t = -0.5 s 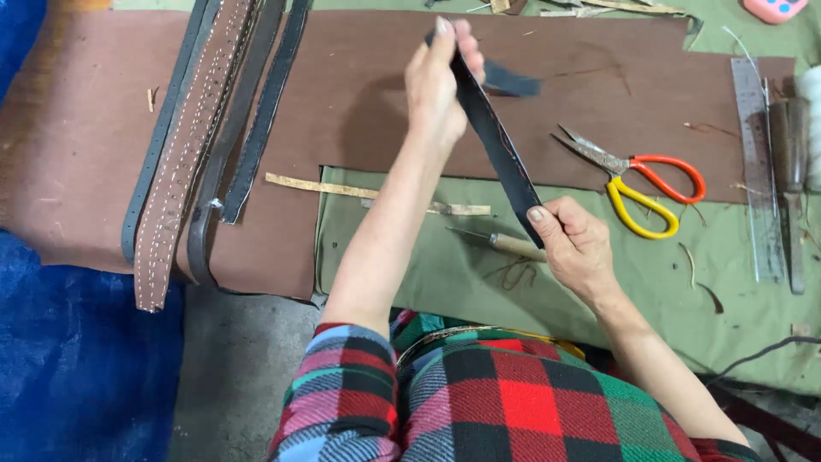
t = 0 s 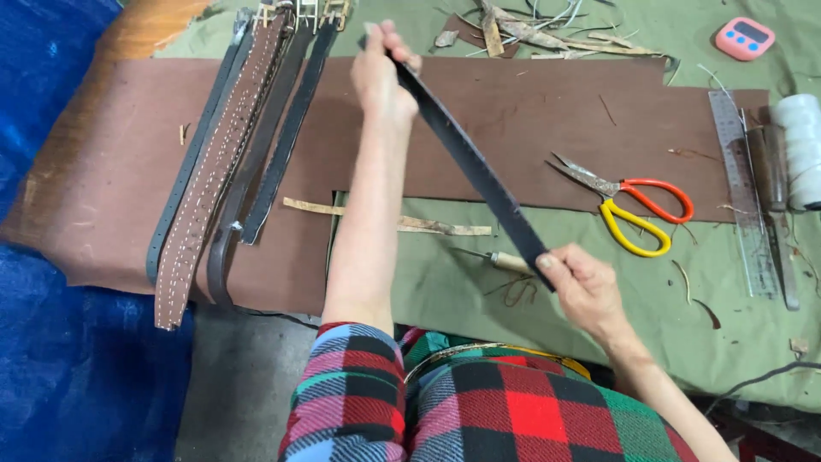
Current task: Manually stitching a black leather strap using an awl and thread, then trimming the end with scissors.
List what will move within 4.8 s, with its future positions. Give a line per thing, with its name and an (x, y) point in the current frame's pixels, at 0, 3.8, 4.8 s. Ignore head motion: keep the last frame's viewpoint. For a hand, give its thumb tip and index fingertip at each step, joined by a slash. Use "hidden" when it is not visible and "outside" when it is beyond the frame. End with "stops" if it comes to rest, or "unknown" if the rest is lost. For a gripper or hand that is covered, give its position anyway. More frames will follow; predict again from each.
black leather strap: (455, 144) (432, 163) (437, 148)
right hand: (546, 261)/(549, 274) (556, 236)/(547, 236) (602, 232)/(599, 217)

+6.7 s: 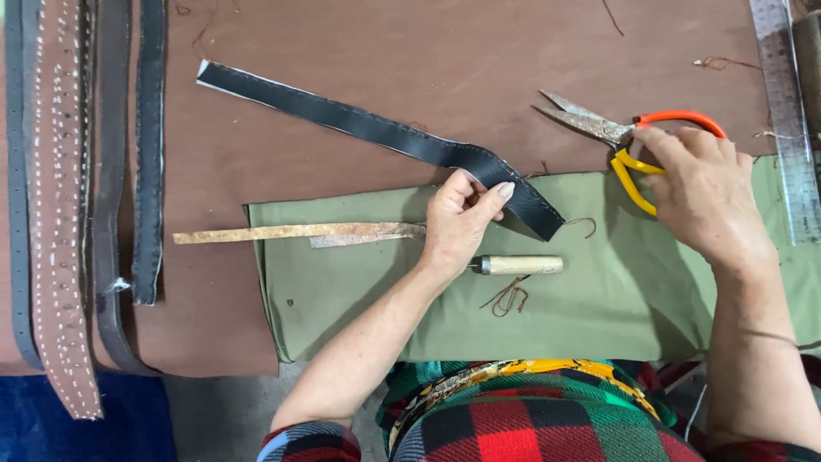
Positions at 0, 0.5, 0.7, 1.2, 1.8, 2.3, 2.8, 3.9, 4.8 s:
black leather strap: (389, 133) (388, 136) (390, 134) (385, 134) (386, 135) (387, 135) (388, 134) (427, 139) (454, 155)
scissors with red and yellow handles: (620, 136) (633, 146) (601, 247) (587, 256) (585, 237) (577, 231) (574, 230) (581, 222) (557, 178)
left hand: (509, 187)/(486, 202) (504, 185)/(484, 198) (500, 183)/(486, 193) (501, 181)/(489, 191) (506, 187)/(494, 195) (507, 189)/(497, 193) (506, 187)/(493, 195) (463, 163)/(464, 169) (488, 184)/(492, 151)
right hand: (664, 179)/(640, 135) (636, 200)/(656, 146) (596, 303)/(606, 218) (581, 303)/(598, 253) (584, 280)/(603, 232) (568, 271)/(597, 220) (565, 270)/(586, 233) (575, 263)/(590, 213) (539, 205)/(570, 161)

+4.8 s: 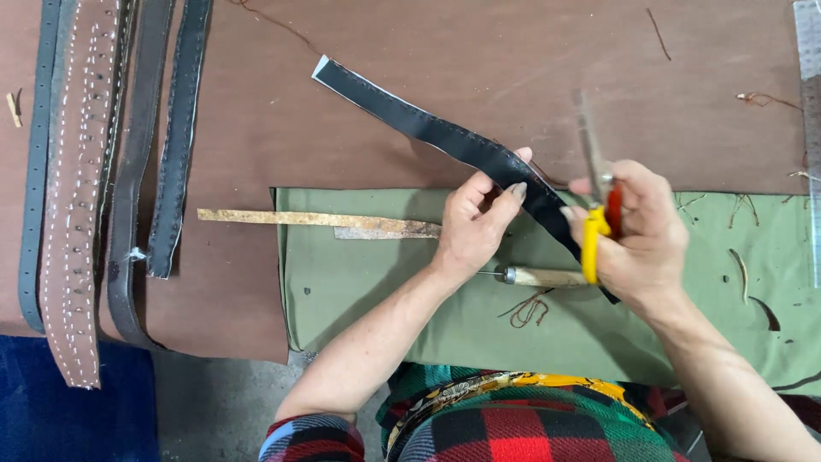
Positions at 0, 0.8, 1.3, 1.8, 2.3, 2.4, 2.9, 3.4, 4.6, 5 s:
black leather strap: (488, 155) (502, 168) (485, 161) (507, 164) (506, 159) stops
scissors with red and yellow handles: (600, 187) (620, 143) (541, 187) (601, 175) (599, 229) (598, 227) (596, 224) (596, 221) (594, 205) (597, 227)
left hand: (519, 187)/(526, 156) (523, 184)/(528, 180) (523, 192)/(520, 199) (523, 188)/(485, 209) (518, 181)/(491, 204) (516, 181)/(495, 203) (515, 181)/(524, 181) (516, 182)/(524, 186) (510, 175)/(515, 164) (515, 181)/(523, 170)
right hand: (569, 214)/(607, 173) (583, 169)/(614, 125) (559, 197)/(551, 167) (570, 205)/(605, 166) (572, 281)/(609, 220) (571, 281)/(610, 215) (570, 271)/(608, 212) (573, 258)/(608, 208) (562, 255)/(611, 187) (583, 272)/(612, 213)

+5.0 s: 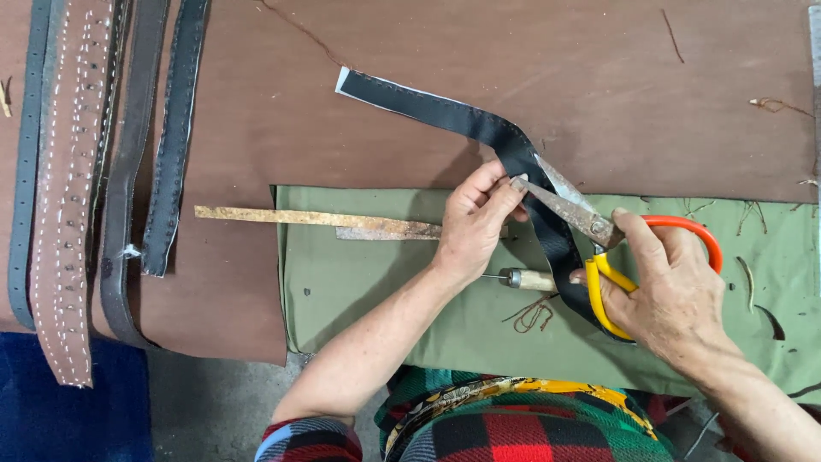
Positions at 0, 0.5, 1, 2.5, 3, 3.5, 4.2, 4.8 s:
black leather strap: (517, 155) (516, 154) (517, 153) (518, 173) (536, 178) stops
scissors with red and yellow handles: (603, 231) (601, 229) (600, 226) (593, 167) (589, 153) (593, 165) (594, 153) (595, 201)
left hand: (522, 183)/(531, 172) (519, 183)/(530, 169) (521, 182)/(531, 166) (530, 203)/(546, 171) (526, 202)/(542, 196) (527, 189)/(527, 200) (540, 201)/(536, 186) (533, 199)/(540, 190)
right hand: (587, 276)/(618, 217) (595, 274)/(616, 219) (595, 254)/(619, 214) (556, 217)/(575, 151) (552, 198)/(568, 146) (553, 212)/(577, 155) (558, 202)/(570, 161) (568, 252)/(590, 194)

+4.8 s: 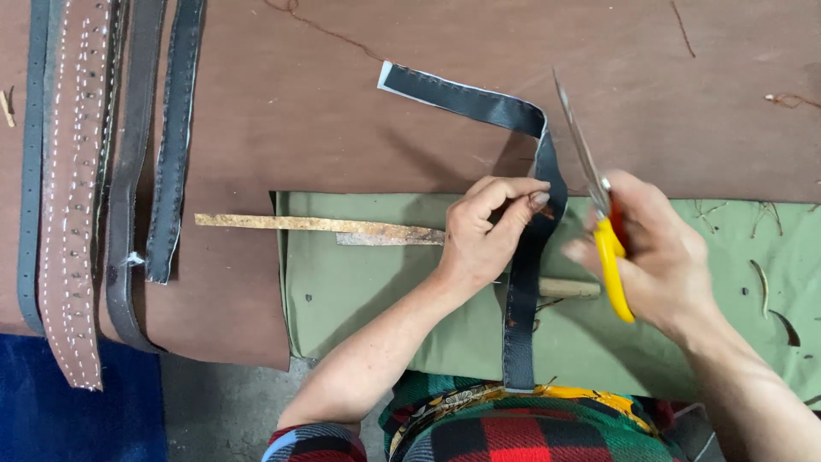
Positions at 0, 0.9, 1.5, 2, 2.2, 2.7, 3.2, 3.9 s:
black leather strap: (548, 177) (543, 168) (547, 171) (545, 172) (557, 180) (557, 180) (557, 184) (536, 132)
scissors with red and yellow handles: (600, 200) (607, 241) (600, 236) (599, 232) (634, 215) (690, 154) (547, 90) (547, 131)
left hand: (536, 199)/(543, 190) (514, 188)/(524, 180) (523, 195)/(533, 185) (521, 192)/(531, 186) (508, 182)/(517, 173) (327, 202)/(293, 165) (471, 150)/(472, 150) (537, 13)/(533, 7)
right hand: (572, 252)/(596, 193) (606, 295)/(629, 228) (601, 271)/(619, 219) (588, 265)/(614, 220) (609, 257)/(631, 212) (643, 194)/(678, 151) (547, 136)/(553, 80) (549, 170)/(546, 124)

